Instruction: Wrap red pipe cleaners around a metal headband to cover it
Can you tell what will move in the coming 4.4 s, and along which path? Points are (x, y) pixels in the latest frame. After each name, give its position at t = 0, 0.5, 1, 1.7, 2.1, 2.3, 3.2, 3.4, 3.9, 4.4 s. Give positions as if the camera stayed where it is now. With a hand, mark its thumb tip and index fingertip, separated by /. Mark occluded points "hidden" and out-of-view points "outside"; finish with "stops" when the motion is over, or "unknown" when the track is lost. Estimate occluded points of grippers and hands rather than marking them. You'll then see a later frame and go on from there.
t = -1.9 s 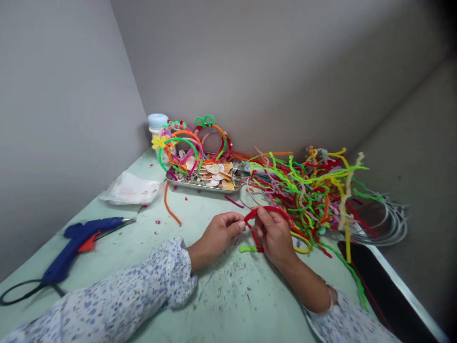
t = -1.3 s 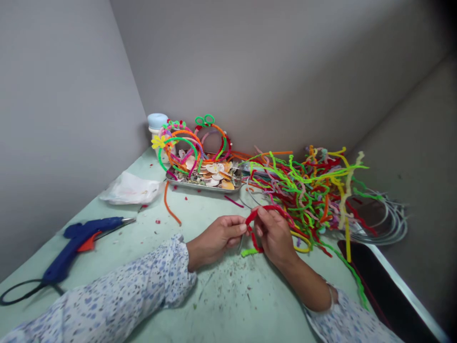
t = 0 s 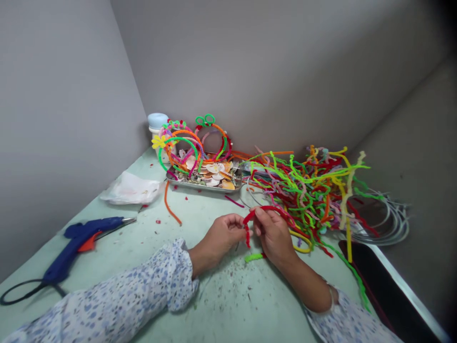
left hand: (254, 234)/(248, 230) (254, 225)/(245, 227) (250, 223)/(243, 228) (249, 224)/(247, 231) (249, 226)/(248, 232) (247, 224)/(249, 230) (249, 224)/(245, 220) (250, 226)/(246, 219) (249, 226)/(247, 221) (249, 225)/(248, 224)

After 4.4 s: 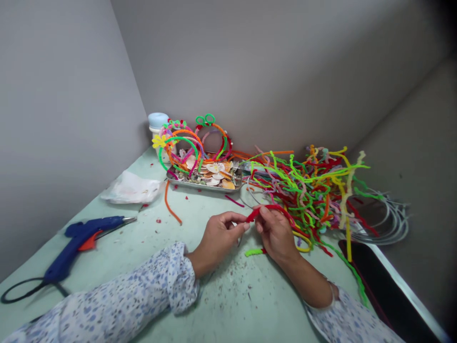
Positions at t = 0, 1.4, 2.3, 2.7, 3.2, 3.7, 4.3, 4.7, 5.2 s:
left hand: (249, 225)/(248, 223) (253, 228)/(252, 234) (250, 225)/(252, 230) (256, 233)/(252, 228) (251, 222)/(247, 227) (250, 222)/(246, 229) (248, 223)/(245, 229) (253, 228)/(249, 222) (248, 228)/(249, 214)

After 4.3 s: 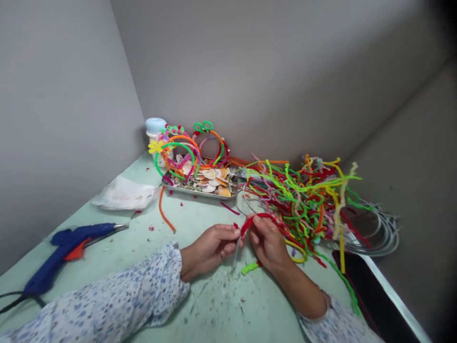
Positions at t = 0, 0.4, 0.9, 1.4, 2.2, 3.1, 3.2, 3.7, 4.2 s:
left hand: (242, 234)/(239, 239) (248, 239)/(244, 232) (243, 239)/(243, 224) (243, 239)/(243, 224) (244, 236)/(245, 228) (245, 234)/(246, 233) (245, 235)/(245, 234) (247, 240)/(242, 238) (245, 240)/(240, 238)
right hand: (255, 217)/(248, 220) (262, 212)/(255, 213) (260, 212)/(253, 213) (259, 212)/(253, 214) (258, 212)/(251, 213) (257, 214)/(249, 215) (256, 214)/(249, 215) (254, 215)/(247, 218) (252, 216)/(245, 219)

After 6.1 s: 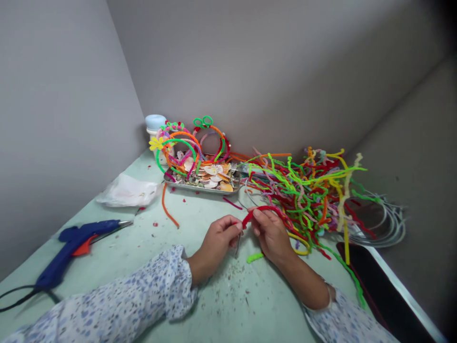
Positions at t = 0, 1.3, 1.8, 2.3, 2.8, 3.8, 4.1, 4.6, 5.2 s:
left hand: (244, 225)/(242, 234) (248, 235)/(252, 235) (250, 235)/(255, 235) (246, 221)/(243, 227) (248, 223)/(248, 230) (249, 228)/(248, 234) (255, 235)/(247, 229) (250, 225)/(246, 228) (247, 225)/(248, 233)

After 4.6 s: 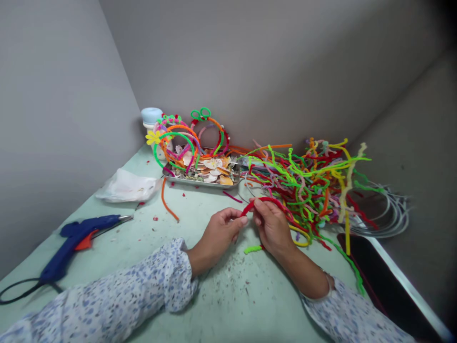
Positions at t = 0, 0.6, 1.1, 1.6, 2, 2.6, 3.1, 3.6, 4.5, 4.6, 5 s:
metal headband partly wrapped in red: (264, 200) (263, 200) (261, 201) (266, 199) (264, 200) (262, 200) (257, 194) (241, 170) (247, 163) stops
red pipe cleaner: (246, 211) (248, 215) (250, 216) (248, 210) (245, 212) (250, 216) (243, 207) (222, 186) (225, 186) (224, 185) (224, 183)
left hand: (249, 219)/(245, 222) (246, 218)/(247, 227) (247, 221)/(252, 225) (244, 219)/(243, 215) (245, 220)/(245, 221) (251, 225)/(252, 232) (244, 216)/(246, 226) (225, 197)/(227, 198) (233, 200)/(233, 202) (232, 199)/(232, 201) (231, 197)/(230, 199)
right hand: (256, 200)/(250, 202) (259, 201)/(252, 202) (258, 202)/(251, 205) (261, 199)/(254, 200) (258, 200)/(251, 201) (258, 202)/(251, 203) (251, 201)/(244, 203) (267, 197)/(263, 197) (267, 197)/(270, 184) (265, 199)/(269, 183) (259, 202)/(268, 182)

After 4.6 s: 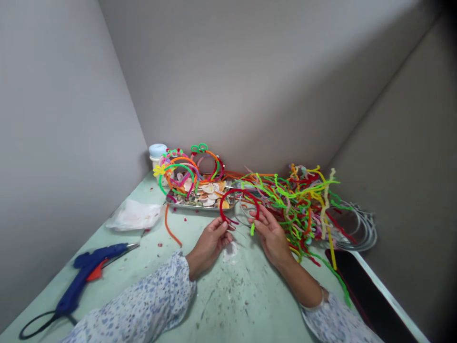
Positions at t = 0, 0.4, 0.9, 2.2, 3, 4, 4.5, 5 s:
metal headband partly wrapped in red: (239, 191) (238, 189) (237, 192) (238, 193) (241, 198) (243, 203) (243, 203) (247, 200)
red pipe cleaner: (221, 210) (221, 208) (221, 210) (222, 211) (223, 212) (227, 218) (227, 217) (229, 215)
left hand: (229, 223)/(229, 224) (228, 221)/(228, 222) (228, 221)/(229, 223) (230, 224)/(230, 222) (224, 219)/(229, 222) (234, 226)/(237, 233) (235, 226)/(237, 232) (235, 230)/(236, 227)
right hand: (257, 221)/(260, 206) (252, 224)/(259, 204) (251, 224)/(254, 208) (249, 228)/(252, 209) (257, 220)/(250, 218) (257, 218)/(248, 223) (256, 218)/(248, 222) (260, 217)/(252, 219)

